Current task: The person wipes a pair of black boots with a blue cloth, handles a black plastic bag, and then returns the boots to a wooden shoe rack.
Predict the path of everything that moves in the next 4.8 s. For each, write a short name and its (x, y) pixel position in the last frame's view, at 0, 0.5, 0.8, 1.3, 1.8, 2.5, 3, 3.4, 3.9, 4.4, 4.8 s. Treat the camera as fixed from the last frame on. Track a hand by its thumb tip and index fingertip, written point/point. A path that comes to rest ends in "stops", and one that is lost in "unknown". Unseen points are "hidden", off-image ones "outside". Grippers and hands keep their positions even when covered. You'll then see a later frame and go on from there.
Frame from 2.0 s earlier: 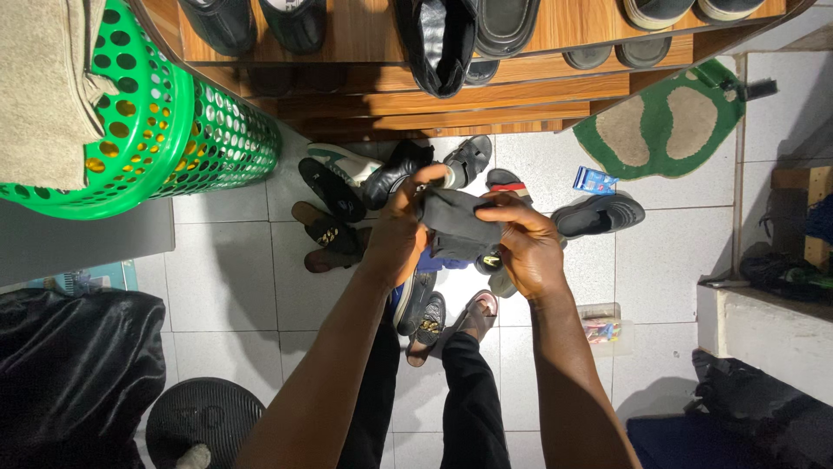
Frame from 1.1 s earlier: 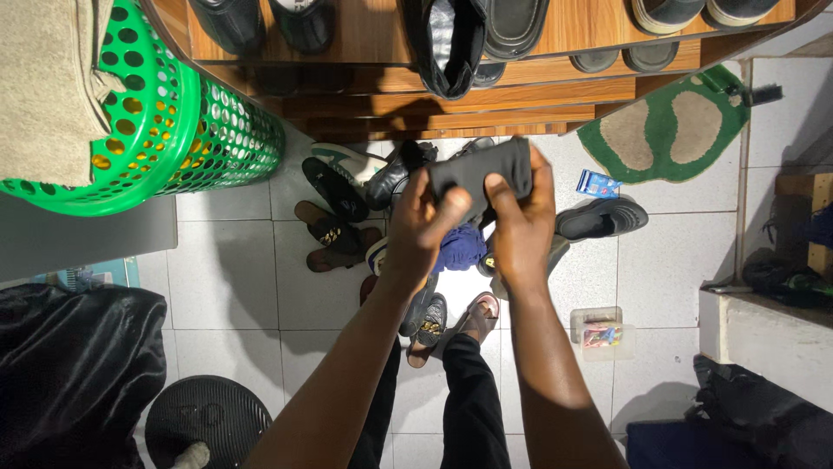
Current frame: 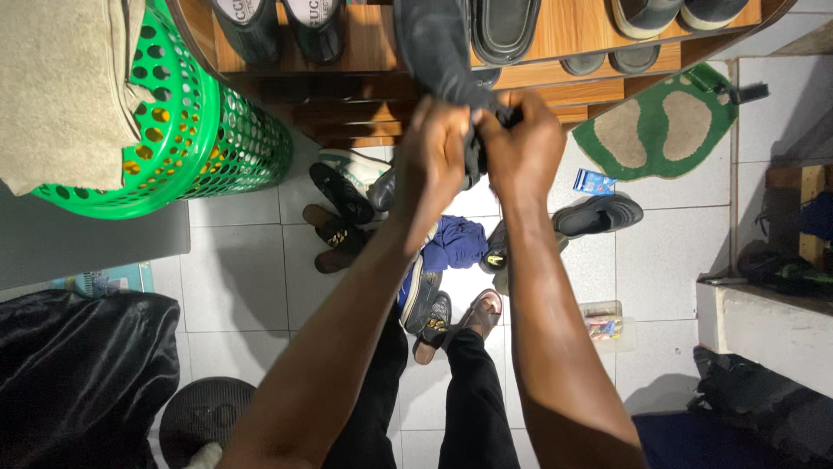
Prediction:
black sock: (475, 150) (499, 210) (511, 241) hidden hidden hidden hidden hidden hidden hidden hidden
black leather boot: (440, 55) (461, 134) (464, 145) (465, 184) (463, 200) (445, 208) (451, 226) (422, 230) (426, 253) (439, 237) (442, 260)
blue cloth: (456, 244) (456, 244) (456, 244) (456, 244) (456, 244) (456, 244) (456, 244) (456, 244) (456, 244) (445, 318) (440, 282)
left hand: (453, 124)/(455, 118) (472, 229)/(480, 221) (448, 193)/(436, 173) (454, 189)/(456, 184) (460, 216)/(460, 203) (444, 215)/(453, 201) (446, 234)/(446, 228) (411, 235)/(420, 227) (416, 250)/(431, 252) (435, 220)/(451, 221) (431, 206)/(445, 188)
right hand: (478, 120)/(492, 116) (481, 222)/(482, 199) (492, 238)/(500, 213) (477, 256)/(479, 238) (481, 252)/(469, 235) (465, 272)/(461, 261) (468, 284)/(466, 281) (474, 295)/(465, 278) (466, 255)/(473, 240) (477, 246)/(482, 237) (455, 239)/(453, 214)

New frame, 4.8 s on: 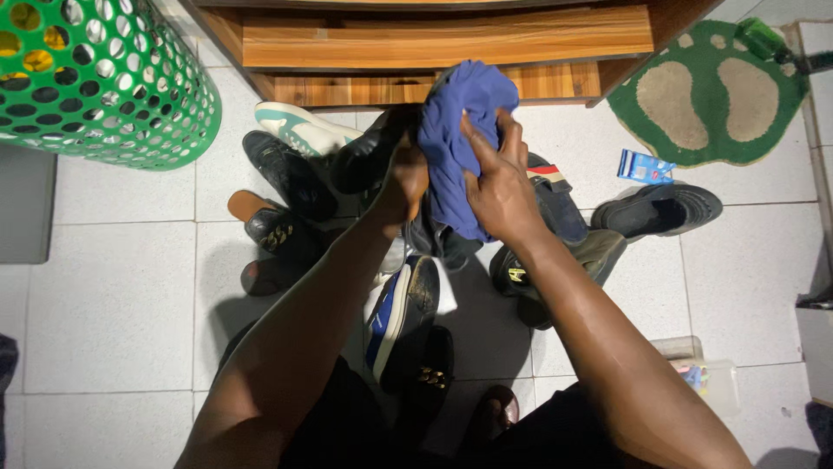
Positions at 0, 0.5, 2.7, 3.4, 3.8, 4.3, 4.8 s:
black leather boot: (440, 234) (403, 119) (458, 251) (405, 193) (413, 116) (444, 88) (424, 118)
blue cloth: (465, 141) (440, 191) (457, 141) (548, 121) (437, 266) stops
left hand: (423, 128)/(443, 113) (381, 103)/(373, 88) (436, 168)/(435, 156) (433, 165)/(406, 132) (352, 80)/(408, 77) (394, 92)/(433, 70) (377, 76)/(424, 64)
right hand: (464, 173)/(462, 118) (441, 192)/(457, 142) (458, 139)/(475, 96) (577, 108)/(570, 88) (481, 185)/(474, 134) (442, 176)/(488, 115) (446, 178)/(445, 128)

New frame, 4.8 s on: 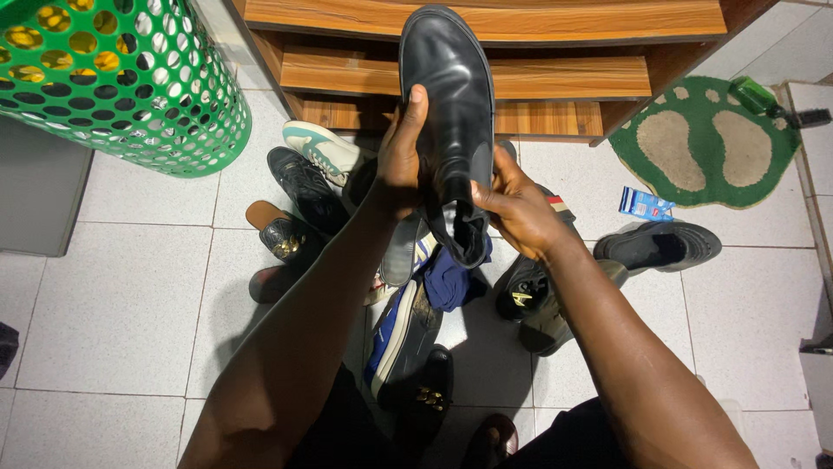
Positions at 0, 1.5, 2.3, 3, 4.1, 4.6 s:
black leather boot: (363, 180) (363, 180) (363, 180) (363, 180) (377, 114) (434, 127)
blue cloth: (450, 278) (450, 278) (450, 278) (492, 231) (515, 184) (524, 224)
left hand: (413, 87)/(452, 82) outside (433, 51)/(437, 39) (386, 108)/(381, 105) (337, 95)/(316, 82) (451, 111)/(442, 135)
right hand: (465, 186)/(465, 143) outside (534, 93)/(533, 74) (513, 210)/(520, 197) (545, 111)/(537, 112) (431, 195)/(434, 147)

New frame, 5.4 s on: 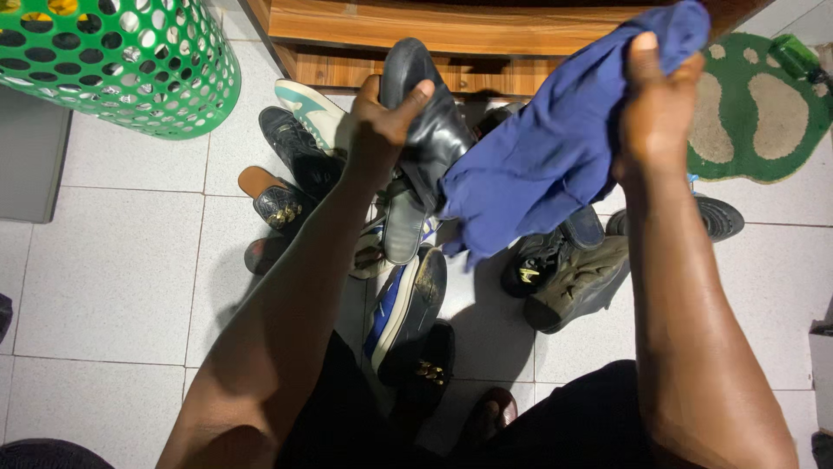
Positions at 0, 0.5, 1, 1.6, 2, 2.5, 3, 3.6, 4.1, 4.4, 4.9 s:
black leather boot: (426, 124) (470, 234) (440, 190) (445, 135) (469, 181) (474, 200) (448, 100) (419, 92) (469, 151) (502, 169) (455, 98)
blue cloth: (553, 150) (473, 127) (482, 157) (498, 195) (565, 104) (520, 102) (462, 207) (464, 152) (541, 154) (556, 147) (473, 144)
left hand: (418, 95)/(410, 96) (459, 140)/(471, 117) (422, 74)/(460, 69) (392, 80)/(462, 82) (461, 128)/(463, 105) (471, 111)/(493, 93) (430, 88)/(409, 75) (412, 113)/(419, 107) (455, 134)/(448, 56) (481, 244)/(484, 101) (469, 128)/(467, 102)
right hand: (649, 27)/(677, 20) (496, 109)/(512, 71) (468, 154)/(481, 108) (481, 195)/(479, 157) (596, 34)/(589, 0) (540, 79)/(537, 61) (487, 154)/(494, 123) (454, 180)/(476, 120) (539, 136)/(531, 109) (553, 121)/(550, 105) (474, 155)/(478, 106)

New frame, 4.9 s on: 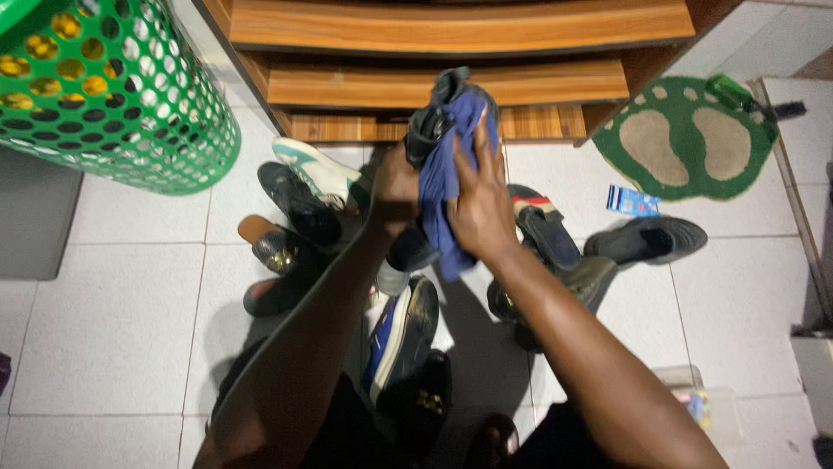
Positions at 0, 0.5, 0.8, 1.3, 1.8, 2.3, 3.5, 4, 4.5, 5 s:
black leather boot: (432, 137) (429, 125) (435, 110) (405, 120) (430, 100) (442, 93) (460, 180) outside outside outside
blue cloth: (450, 176) (458, 169) (443, 205) (431, 234) (463, 183) (436, 172) outside outside hidden outside
left hand: (447, 161)/(445, 139) (425, 142)/(421, 132) (425, 138)/(429, 133) (400, 123)/(397, 130) (440, 180)/(435, 132) (423, 155)/(426, 129) (457, 143)/(458, 172) outside outside outside
right hand: (455, 185)/(455, 141) (443, 186)/(488, 135) (451, 167)/(494, 119) (418, 223)/(466, 166) (479, 145)/(480, 140) (419, 204)/(448, 163) (516, 88)/(512, 85) (578, 35)/(565, 57) outside (525, 58)/(512, 91)

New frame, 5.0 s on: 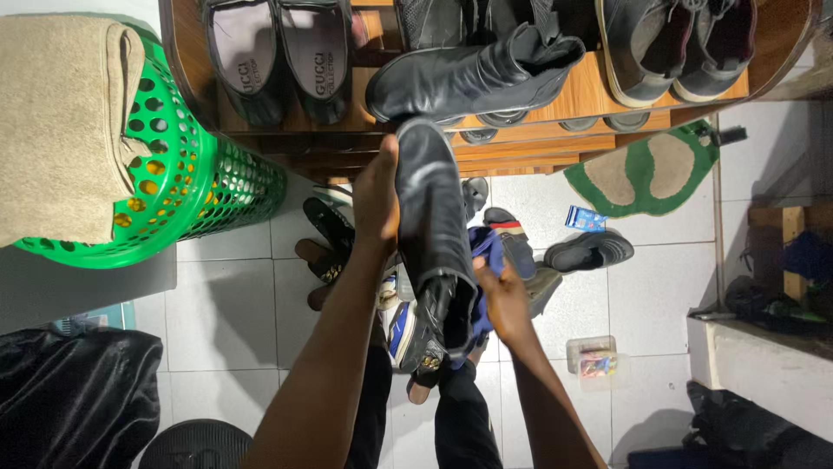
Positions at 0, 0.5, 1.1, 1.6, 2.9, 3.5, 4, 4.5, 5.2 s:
black leather boot: (435, 228) (467, 221) (454, 149) (430, 120) (414, 42) (403, 57) stops
blue cloth: (484, 274) (446, 285) stops
black plastic bag: hidden (474, 302) (454, 223) (485, 189) (594, 150) (567, 224) (505, 117) (486, 168) (492, 218)
left hand: (390, 138)/(404, 173) (421, 133)/(428, 129) (409, 124)/(433, 124) (375, 87)/(390, 84) (376, 7)/outside (526, 221)/(523, 143) (444, 187)/(445, 176) (366, 178)/(389, 174) (411, 216)/(420, 196)
right hand: (480, 267)/(474, 272) (492, 206)/(510, 162) (492, 240)/(494, 217) (513, 212)/(521, 203) (773, 216)/(743, 181) (684, 157)/(654, 155) (560, 217)/(570, 186) (579, 258)/(580, 239) (599, 287)/(595, 284)

